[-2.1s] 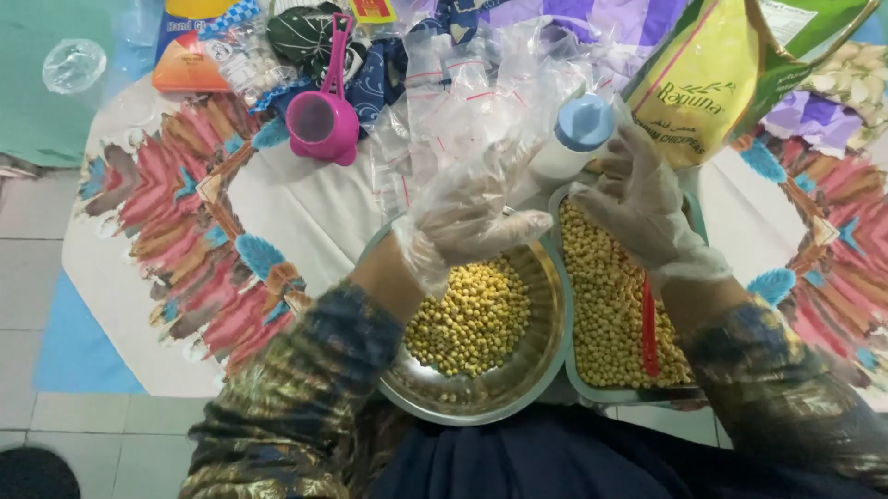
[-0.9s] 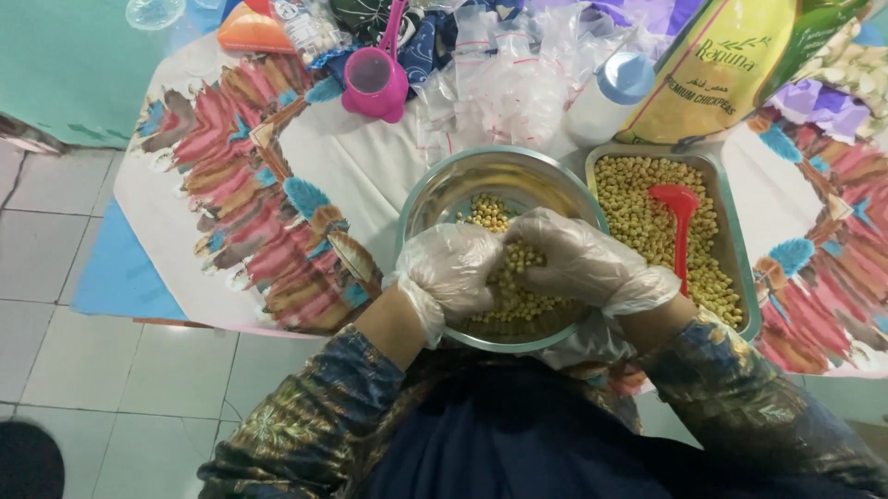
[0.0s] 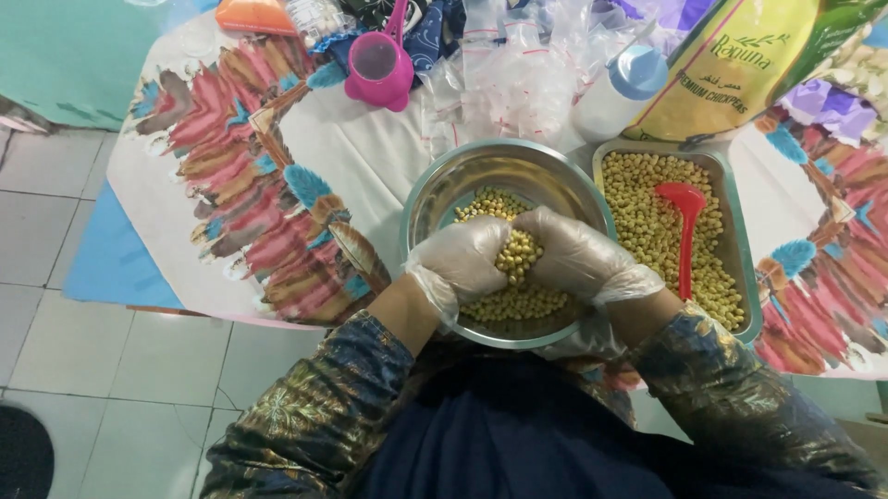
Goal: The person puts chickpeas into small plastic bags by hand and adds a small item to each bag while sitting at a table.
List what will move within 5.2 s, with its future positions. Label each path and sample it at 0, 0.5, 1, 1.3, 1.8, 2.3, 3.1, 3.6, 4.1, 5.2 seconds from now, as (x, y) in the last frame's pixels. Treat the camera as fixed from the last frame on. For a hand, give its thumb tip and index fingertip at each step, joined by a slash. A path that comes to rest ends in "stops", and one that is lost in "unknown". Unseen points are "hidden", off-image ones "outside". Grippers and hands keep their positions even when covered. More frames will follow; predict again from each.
loose yellow chickpeas: (516, 261) (501, 268) (503, 264) (509, 276) (513, 269) (509, 281) (515, 276) (505, 274) (508, 278) (513, 274)
left hand: (502, 287)/(513, 257) (490, 272)/(482, 189) (470, 262)/(486, 247) (494, 324)/(488, 216) (480, 284)/(491, 262) (484, 328)/(483, 221) (485, 286)/(514, 248) (475, 296)/(489, 194) (478, 264)/(473, 256) (483, 283)/(504, 259)
right hand: (533, 273)/(507, 228) (497, 287)/(474, 194) (505, 271)/(487, 225) (539, 318)/(504, 232) (531, 279)/(515, 246) (525, 328)/(517, 240) (527, 283)/(506, 245) (497, 296)/(482, 197) (516, 273)/(500, 230) (534, 276)/(511, 252)

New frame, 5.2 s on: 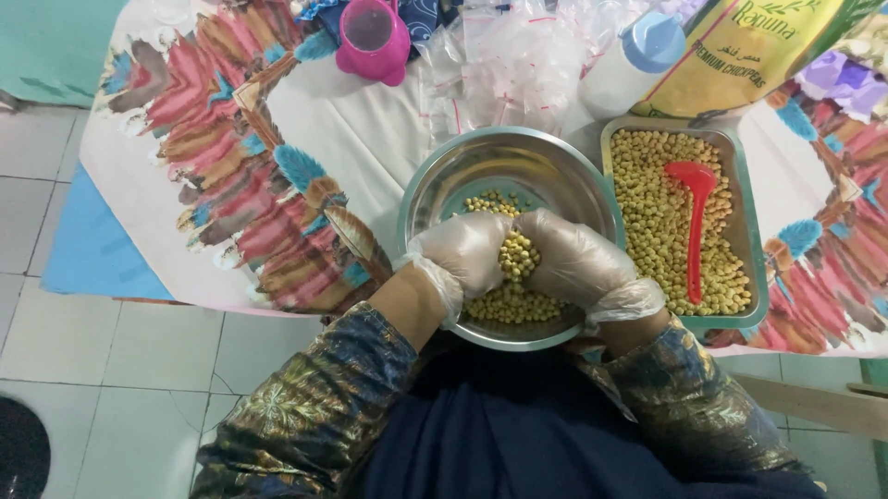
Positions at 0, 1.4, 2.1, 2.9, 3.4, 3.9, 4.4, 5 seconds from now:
loose yellow chickpeas: (516, 261) (518, 261) (506, 265) (504, 266) (495, 271) (496, 268) (499, 268) (506, 261)
left hand: (483, 270)/(506, 244) (495, 263)/(521, 234) (469, 302)/(472, 206) (496, 263)/(499, 173) (478, 262)/(476, 203) (479, 262)/(485, 216) (479, 316)/(491, 216) (476, 272)/(489, 251)
right hand: (537, 262)/(513, 236) (534, 261)/(512, 225) (541, 306)/(514, 227) (523, 269)/(505, 199) (494, 282)/(470, 209) (497, 252)/(502, 204) (526, 311)/(493, 218) (523, 274)/(510, 235)

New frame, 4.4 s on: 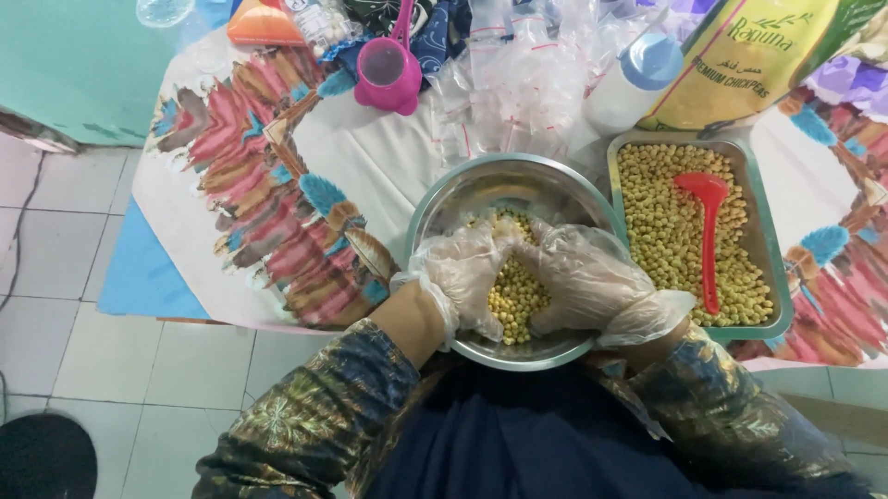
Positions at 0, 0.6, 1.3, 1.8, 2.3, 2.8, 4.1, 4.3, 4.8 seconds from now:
left hand: (495, 334)/(505, 237) (491, 292)/(504, 271) (487, 317)/(493, 253) (533, 304)/(522, 281) (488, 338)/(488, 239) (477, 309)/(498, 280) (494, 294)/(507, 266) (518, 276)/(531, 241) (496, 284)/(484, 221)
right hand: (541, 329)/(507, 240) (538, 293)/(523, 255) (543, 331)/(520, 255) (544, 287)/(528, 262) (523, 355)/(508, 249) (521, 320)/(514, 267) (547, 263)/(530, 246) (535, 282)/(515, 235) (510, 288)/(502, 206)

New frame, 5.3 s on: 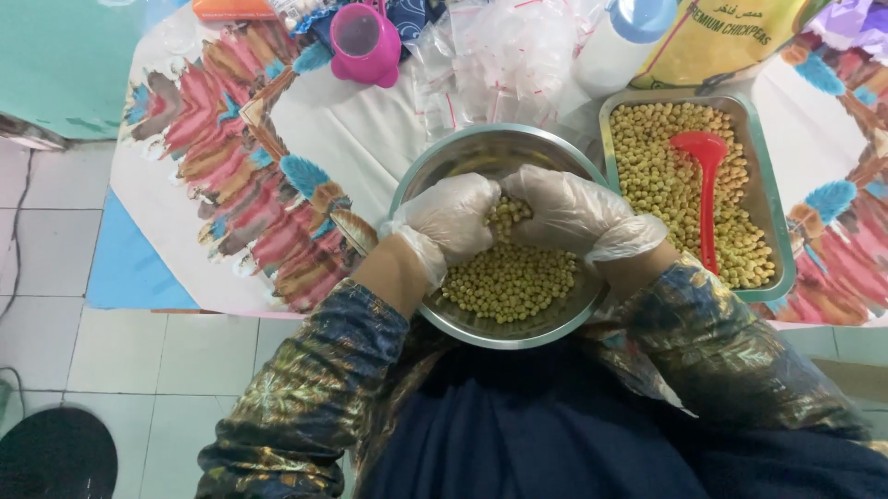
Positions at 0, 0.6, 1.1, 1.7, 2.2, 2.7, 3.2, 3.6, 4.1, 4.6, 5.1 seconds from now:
left hand: (496, 232)/(495, 203) (487, 303)/(471, 243) (500, 264)/(515, 210) (511, 262)/(517, 205) (479, 305)/(474, 218) (521, 265)/(528, 203) (510, 227)/(520, 188) (492, 265)/(473, 175) (511, 240)/(513, 183) (469, 286)/(467, 249) (491, 316)/(465, 292)
right hand: (514, 236)/(501, 190) (544, 302)/(507, 220) (515, 272)/(496, 214) (534, 252)/(509, 204) (535, 303)/(506, 228) (501, 275)/(498, 199) (530, 223)/(506, 188) (508, 258)/(503, 175) (484, 238)/(487, 183) (547, 288)/(527, 248) (517, 317)/(524, 313)

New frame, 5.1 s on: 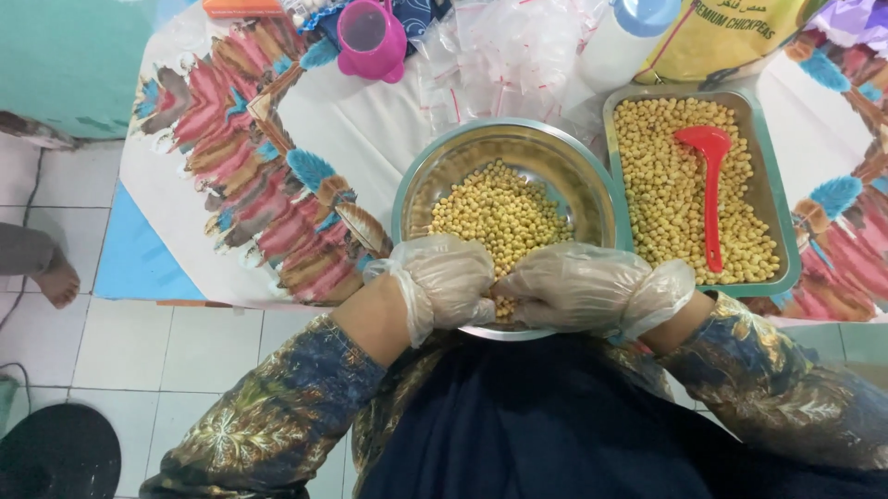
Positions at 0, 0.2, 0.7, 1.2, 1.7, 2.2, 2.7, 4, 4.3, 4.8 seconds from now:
loose yellow chickpeas: (499, 233) (496, 235) (506, 247) (507, 237) (502, 248) (498, 250) (507, 254) (509, 267) (502, 261) (501, 259)
left hand: (494, 311)/(468, 288) (481, 292)/(457, 259) (494, 294)/(484, 215) (516, 242)/(513, 182) (500, 226)/(487, 168) (501, 253)/(485, 184) (504, 237)/(514, 186) (478, 240)/(504, 191) (475, 216)/(480, 180) (478, 218)/(486, 165)
right hand: (519, 310)/(526, 306) (540, 290)/(511, 259) (528, 259)/(518, 216) (502, 261)/(487, 191) (525, 229)/(508, 168) (488, 261)/(474, 188) (519, 244)/(492, 208) (516, 225)/(501, 215) (505, 204)/(512, 189) (497, 217)/(479, 201)

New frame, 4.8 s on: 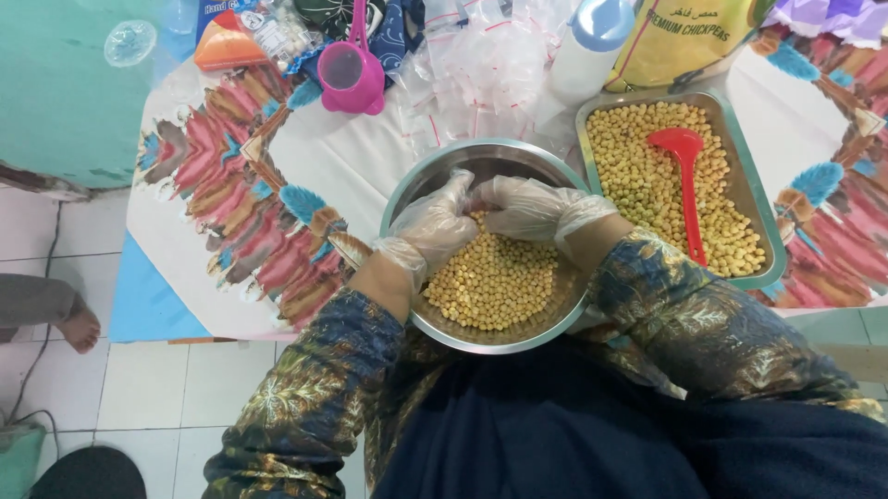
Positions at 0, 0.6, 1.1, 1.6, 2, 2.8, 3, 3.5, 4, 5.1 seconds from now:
loose yellow chickpeas: (488, 269) (486, 274) (485, 264) (491, 267) (495, 270) (497, 270) (504, 280) (494, 271) (492, 278) (483, 251)
left hand: (461, 231)/(467, 177) (453, 314)/(451, 213) (478, 279)/(464, 208) (477, 247)/(480, 199) (492, 246)/(457, 187) (496, 252)/(499, 201) (495, 253)/(501, 200) (477, 226)/(460, 183) (499, 235)/(494, 216) (479, 321)/(460, 303)
right hand: (481, 228)/(463, 213) (543, 306)/(494, 219) (511, 284)/(488, 221) (499, 236)/(483, 195) (502, 225)/(497, 183) (489, 246)/(477, 202) (506, 235)/(483, 200) (497, 208)/(502, 185) (487, 230)/(493, 224) (499, 321)/(524, 305)

